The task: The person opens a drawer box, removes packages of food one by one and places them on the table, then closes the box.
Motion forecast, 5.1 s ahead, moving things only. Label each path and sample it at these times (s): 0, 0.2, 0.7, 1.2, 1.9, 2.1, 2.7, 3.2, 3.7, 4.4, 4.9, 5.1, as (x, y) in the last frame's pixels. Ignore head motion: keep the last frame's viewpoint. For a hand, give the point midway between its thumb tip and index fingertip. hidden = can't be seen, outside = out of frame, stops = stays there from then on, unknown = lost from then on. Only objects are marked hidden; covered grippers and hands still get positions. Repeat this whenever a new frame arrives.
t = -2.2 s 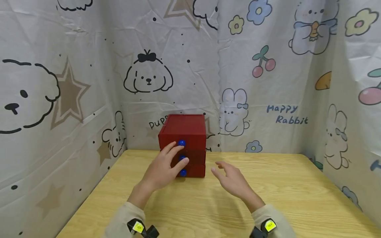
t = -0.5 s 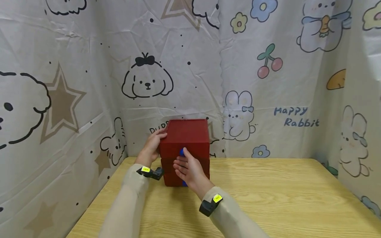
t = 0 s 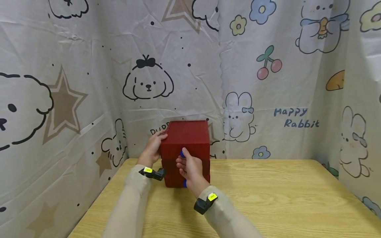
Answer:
right hand: (181, 151) (181, 151) (181, 152) (181, 153) (180, 154) (180, 154) (180, 156) (180, 156) stops

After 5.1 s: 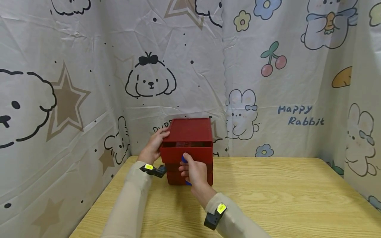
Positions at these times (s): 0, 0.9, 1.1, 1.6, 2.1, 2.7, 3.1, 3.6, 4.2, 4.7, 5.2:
right hand: (182, 157) (182, 159) (182, 159) (182, 159) (182, 161) (182, 161) (181, 162) (181, 163) stops

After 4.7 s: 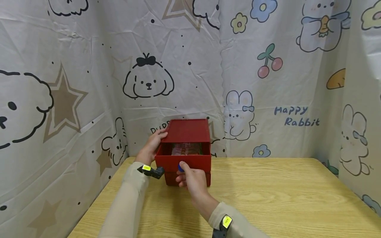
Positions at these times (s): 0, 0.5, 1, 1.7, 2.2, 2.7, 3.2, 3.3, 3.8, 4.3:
red drawer with blue knob: (183, 159) (184, 160) (184, 161) (183, 162) (183, 164) (182, 165) stops
right hand: (179, 166) (179, 166) (179, 167) (178, 170) (177, 172) (176, 174) (176, 175) (176, 175) stops

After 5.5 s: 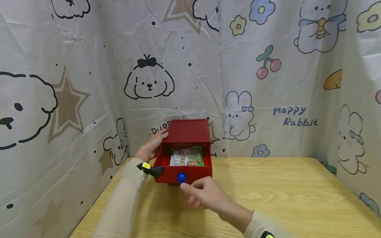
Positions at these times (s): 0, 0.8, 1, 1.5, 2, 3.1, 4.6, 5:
green and white food packet: (186, 157) (186, 157) (186, 157) (186, 157) (186, 157) (175, 158) (174, 157) (173, 155)
right hand: (183, 188) (179, 153) (177, 154) (176, 158) (175, 161) (175, 164) (175, 159) (174, 157)

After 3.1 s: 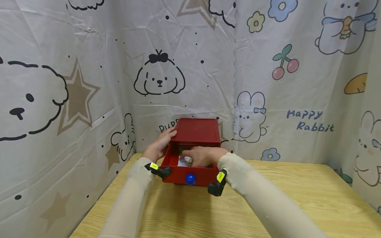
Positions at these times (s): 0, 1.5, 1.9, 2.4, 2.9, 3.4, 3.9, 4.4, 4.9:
right hand: (183, 164) (183, 158) (183, 157) (180, 161) (179, 161) (179, 154) (184, 158) (184, 160) (183, 157)

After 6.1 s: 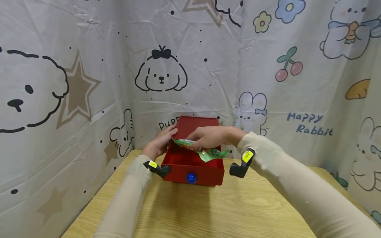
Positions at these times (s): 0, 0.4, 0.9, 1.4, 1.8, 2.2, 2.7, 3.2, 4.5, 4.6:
green and white food packet: (201, 149) (205, 151) (214, 150) (228, 149) (240, 147) (251, 146) (261, 148) (263, 153) (257, 179) (256, 180)
right hand: (189, 149) (195, 151) (201, 149) (215, 146) (226, 145) (236, 141) (245, 142) (247, 145) (248, 171) (248, 173)

